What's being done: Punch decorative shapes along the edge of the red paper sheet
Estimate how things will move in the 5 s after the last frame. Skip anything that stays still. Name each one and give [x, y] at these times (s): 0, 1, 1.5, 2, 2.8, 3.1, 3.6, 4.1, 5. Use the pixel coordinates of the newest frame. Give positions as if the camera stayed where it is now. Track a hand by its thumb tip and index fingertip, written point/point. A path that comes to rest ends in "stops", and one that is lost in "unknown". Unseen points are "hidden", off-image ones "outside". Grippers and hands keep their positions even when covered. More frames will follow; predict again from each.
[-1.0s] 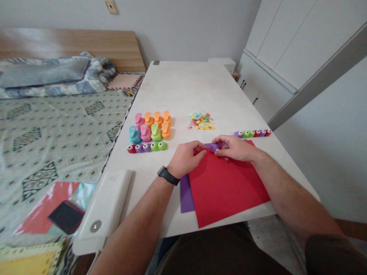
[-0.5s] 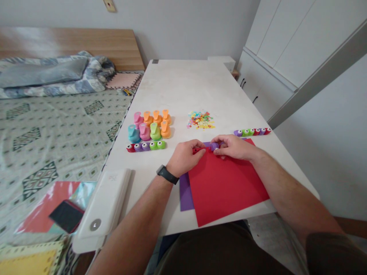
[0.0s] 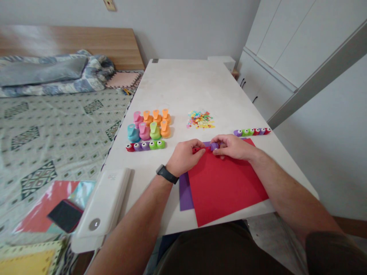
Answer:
small purple craft punch: [214, 147] [214, 147] [214, 148] [213, 148] [212, 149] [212, 149] [213, 143] [217, 134] [212, 122]
left hand: [204, 149]/[206, 149] [204, 150]/[206, 150] [204, 150]/[206, 149] [210, 153]/[206, 144] [217, 156]/[211, 148] [217, 157]/[213, 148] [207, 154]/[207, 148] stops
right hand: [213, 153]/[211, 147] [213, 154]/[211, 148] [213, 154]/[211, 149] [212, 154]/[209, 149] [213, 154]/[208, 149] [213, 155]/[208, 149] [212, 149]/[211, 144] [219, 130]/[215, 135] [210, 117]/[210, 124]

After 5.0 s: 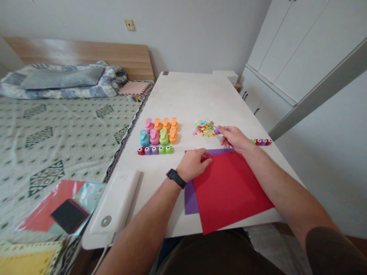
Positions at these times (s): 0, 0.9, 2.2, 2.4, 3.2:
small purple craft punch: [217, 131] [215, 133] [177, 146] [175, 147] [174, 149]
right hand: [216, 126]/[215, 133] [213, 130]/[213, 135] [175, 148]/[180, 145] [170, 149]/[176, 146] [177, 149]/[175, 146]

